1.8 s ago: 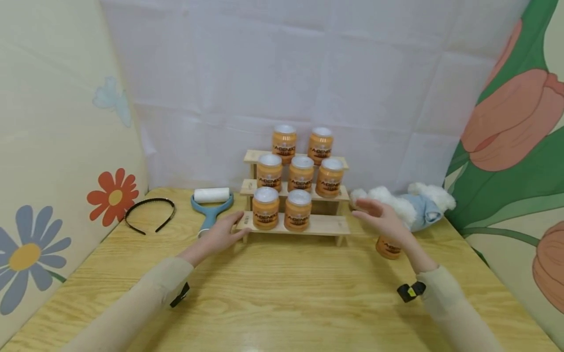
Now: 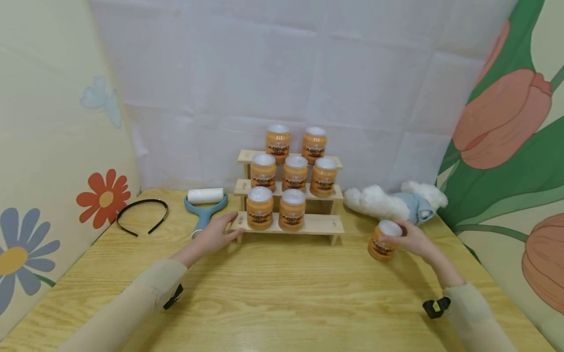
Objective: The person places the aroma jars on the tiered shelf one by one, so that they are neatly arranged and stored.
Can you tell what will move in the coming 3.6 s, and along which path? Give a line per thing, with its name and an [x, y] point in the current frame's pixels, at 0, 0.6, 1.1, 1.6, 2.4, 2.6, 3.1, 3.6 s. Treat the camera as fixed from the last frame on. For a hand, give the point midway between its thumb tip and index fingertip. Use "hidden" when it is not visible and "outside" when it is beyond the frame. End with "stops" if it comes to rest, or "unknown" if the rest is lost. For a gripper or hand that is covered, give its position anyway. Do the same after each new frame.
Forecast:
orange aroma jar with white lid: [384, 241] [374, 242] [360, 248] [348, 225] [327, 216] [326, 214] stops
right hand: [365, 228] [356, 232] [343, 235] [331, 212] [309, 201] stops

